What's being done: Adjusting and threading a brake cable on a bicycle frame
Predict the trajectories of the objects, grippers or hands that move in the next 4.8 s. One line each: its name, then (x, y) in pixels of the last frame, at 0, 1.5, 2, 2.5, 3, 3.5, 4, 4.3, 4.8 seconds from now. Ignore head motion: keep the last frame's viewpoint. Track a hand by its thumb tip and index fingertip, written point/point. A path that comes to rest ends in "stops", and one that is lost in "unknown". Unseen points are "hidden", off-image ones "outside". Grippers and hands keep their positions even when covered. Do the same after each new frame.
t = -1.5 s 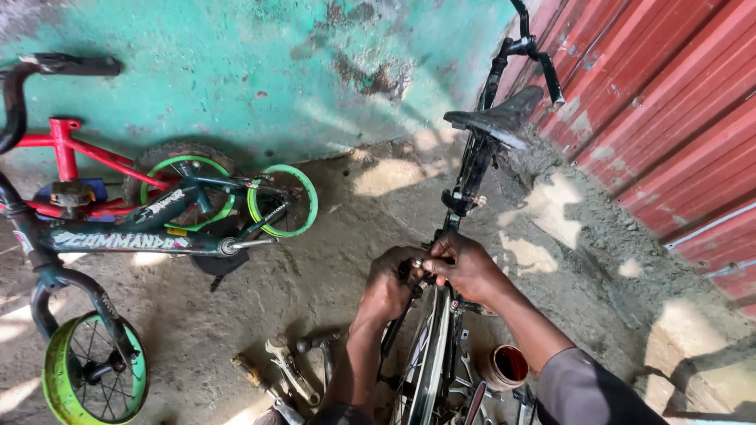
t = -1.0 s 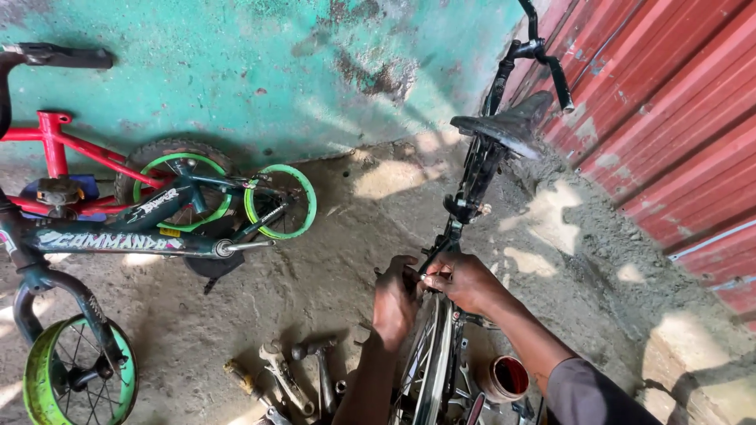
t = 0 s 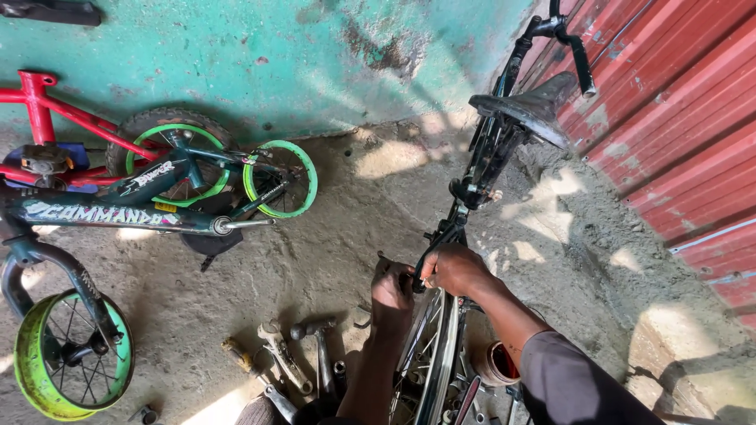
small silver bolt: (425, 281) hidden hidden hidden hidden hidden hidden (456, 298) (519, 270)
left hand: (410, 280)/(414, 273) (432, 282)/(416, 277) (423, 283)/(422, 275) (422, 279)/(425, 273) (424, 282)/(429, 278) (434, 293)/(434, 284) (434, 280)/(433, 274) (426, 282)/(427, 272) (425, 287)/(420, 285)
right hand: (425, 284)/(426, 278) (433, 277)/(439, 276) (430, 255)/(435, 256) (437, 265)/(441, 266) (426, 283)/(430, 286) (425, 319)/(427, 319) (514, 301)/(513, 295) (458, 297)/(452, 286) (516, 267)/(511, 257)

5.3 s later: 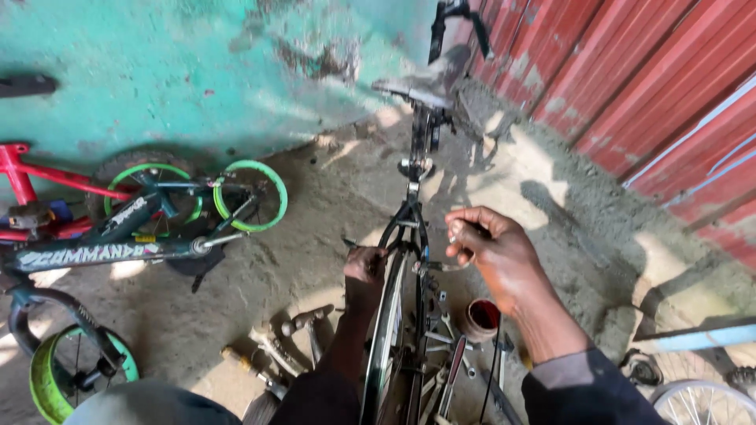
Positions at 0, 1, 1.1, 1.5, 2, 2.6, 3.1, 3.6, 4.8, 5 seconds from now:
small silver bolt: (455, 229) (463, 241) (464, 243) (464, 241) (460, 244) (464, 246) (462, 246) (455, 252) hidden hidden
left hand: (386, 255)/(387, 253) (378, 264)/(384, 251) (382, 264)/(385, 251) (383, 260)/(379, 247) (373, 258)/(373, 249) (375, 259)/(382, 255) (388, 255)/(388, 258) stops
right hand: (457, 223)/(449, 219) (463, 239)/(455, 229) (463, 239)/(455, 230) (463, 238)/(456, 233) (461, 241)/(452, 236) (463, 244)/(455, 237) (460, 247)/(454, 238) (455, 251)/(448, 240) (431, 255)/(427, 259) (431, 265)/(421, 266)

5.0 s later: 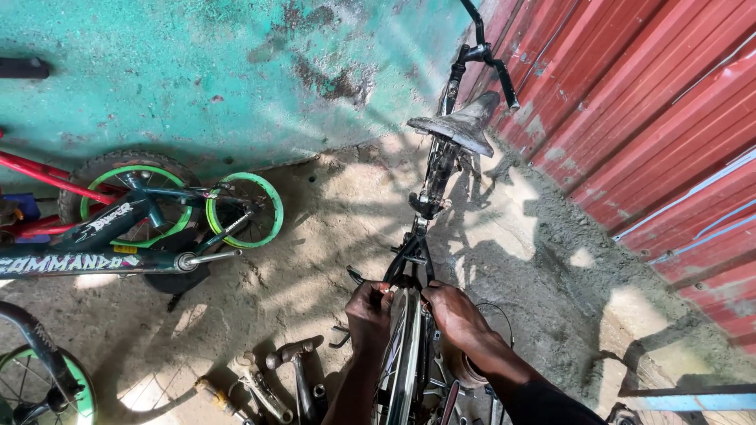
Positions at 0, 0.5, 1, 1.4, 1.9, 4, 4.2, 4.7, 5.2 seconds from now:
right hand: (436, 301)/(423, 300) (443, 298)/(438, 301) (429, 296)/(429, 301) (429, 302)/(428, 291) (433, 305)/(431, 299) (437, 302)/(436, 299) (430, 311)/(430, 313) (442, 306)/(442, 300) (450, 299)/(450, 306)

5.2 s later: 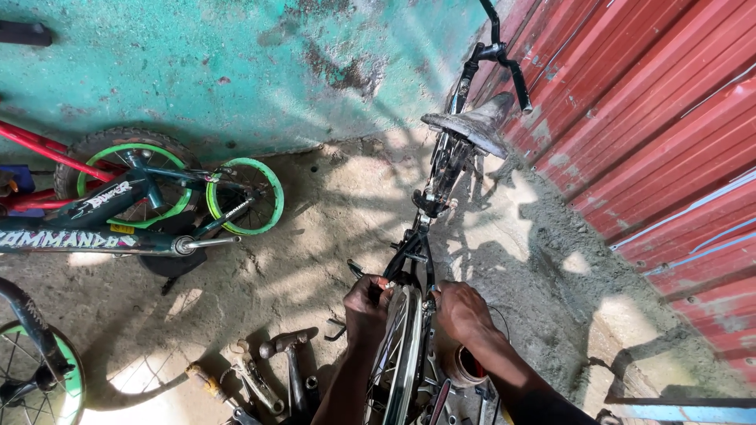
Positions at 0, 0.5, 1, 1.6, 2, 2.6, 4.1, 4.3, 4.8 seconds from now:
left hand: (391, 287)/(387, 289) (389, 287)/(387, 286) (386, 284)/(388, 286) (386, 284)/(387, 288) (390, 285)/(387, 287) (394, 290)/(389, 287) (378, 305)/(389, 265) (397, 282)/(390, 263) (374, 286)/(373, 279)
right hand: (451, 298)/(450, 305) (439, 293)/(430, 292) (443, 299)/(426, 296) (443, 303)/(430, 305) (444, 301)/(434, 300) (442, 304)/(441, 305) (401, 276)/(404, 273) (398, 282)/(399, 275) (397, 288)/(396, 285)

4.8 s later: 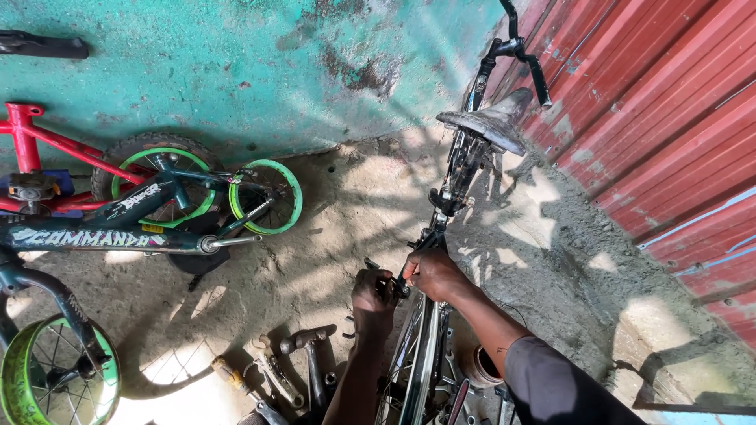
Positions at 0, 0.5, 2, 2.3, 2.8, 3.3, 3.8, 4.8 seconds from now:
left hand: (388, 282)/(387, 275) (395, 289)/(394, 285) (404, 293)/(399, 287) (405, 293)/(400, 291) (397, 284)/(396, 289) (396, 285)/(402, 288) (394, 287)/(398, 289) (408, 293)/(404, 288)
right hand: (411, 285)/(410, 282) (409, 288)/(409, 284) (408, 291)/(409, 287) (414, 289)/(409, 287) (403, 293)/(415, 286) (408, 295)/(421, 289) (416, 298)/(428, 287) (442, 280)/(448, 278)

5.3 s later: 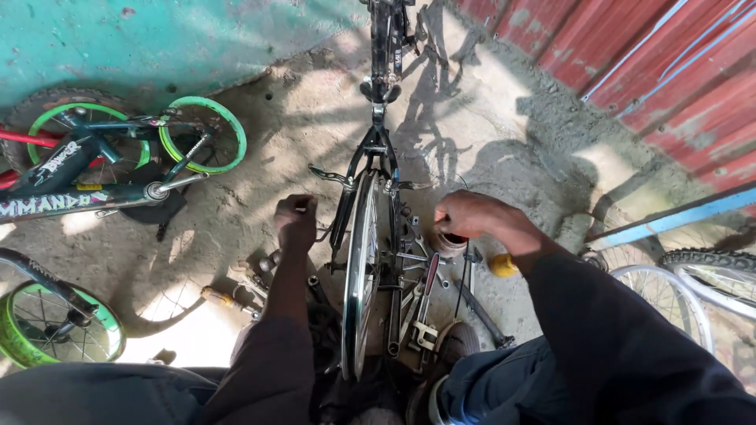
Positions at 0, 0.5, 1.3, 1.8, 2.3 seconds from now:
folding hex key multi-tool: hidden hidden hidden (437, 143) (428, 124)
left hand: (317, 201)/(313, 200) (308, 192)/(309, 205) (353, 118)/(355, 121) (420, 176)/(416, 154) (409, 150)/(413, 137)
right hand: (436, 228)/(441, 224) (428, 240)/(425, 243) (413, 278)/(418, 285) (422, 164)/(450, 147) (413, 123)/(425, 106)

